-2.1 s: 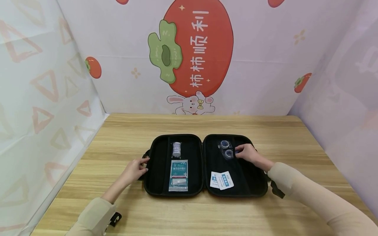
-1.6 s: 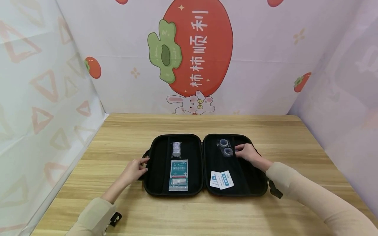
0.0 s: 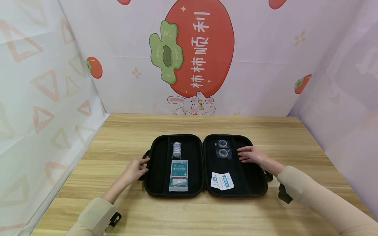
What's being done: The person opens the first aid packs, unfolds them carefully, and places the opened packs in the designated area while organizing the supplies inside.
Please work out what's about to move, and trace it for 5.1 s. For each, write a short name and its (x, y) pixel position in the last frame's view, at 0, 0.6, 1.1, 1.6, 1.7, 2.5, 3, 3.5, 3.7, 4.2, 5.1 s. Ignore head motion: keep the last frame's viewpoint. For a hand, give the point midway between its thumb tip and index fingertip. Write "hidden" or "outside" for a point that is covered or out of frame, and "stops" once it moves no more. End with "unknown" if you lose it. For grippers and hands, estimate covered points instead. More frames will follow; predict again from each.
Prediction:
white and teal alcohol pad packet: (225, 182) (225, 182) (225, 182) (225, 182) (225, 182) (225, 182) (225, 182) (226, 181) (229, 178) (239, 173) (252, 166)
right hand: (240, 152) (238, 156) (230, 168) (227, 177) (227, 179) (227, 183) (228, 182) (229, 176) (232, 172) (241, 168) (254, 161)

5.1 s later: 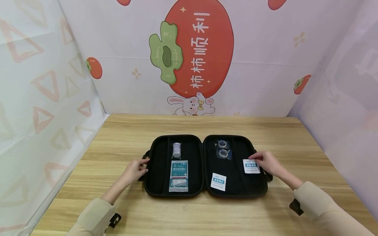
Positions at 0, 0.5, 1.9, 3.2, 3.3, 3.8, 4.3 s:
white and teal alcohol pad packet: (252, 167) (248, 167) (237, 166) (225, 165) stops
right hand: (254, 161) (251, 160) (240, 161) (233, 160) (233, 160) (236, 158) (240, 158)

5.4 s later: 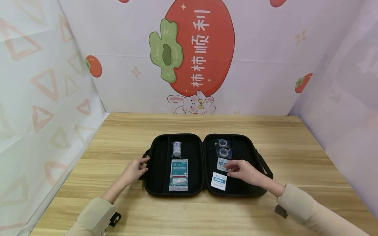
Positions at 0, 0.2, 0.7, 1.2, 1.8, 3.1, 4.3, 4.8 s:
white and teal alcohol pad packet: (219, 181) (219, 181) (219, 181) (219, 181) (219, 181) (227, 176) (248, 167) (254, 168)
right hand: (227, 172) (223, 176) (220, 181) (219, 182) (220, 181) (231, 173) (253, 164) (258, 164)

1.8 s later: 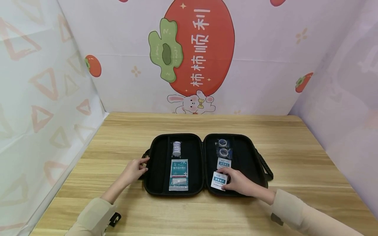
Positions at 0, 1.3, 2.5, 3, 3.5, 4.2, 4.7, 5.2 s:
white and teal alcohol pad packet: (219, 181) (227, 176) (248, 167) (254, 168) (253, 173) (249, 178) (243, 181) (236, 182)
right hand: (220, 181) (231, 173) (253, 164) (258, 164) (257, 169) (252, 173) (247, 177) (244, 177)

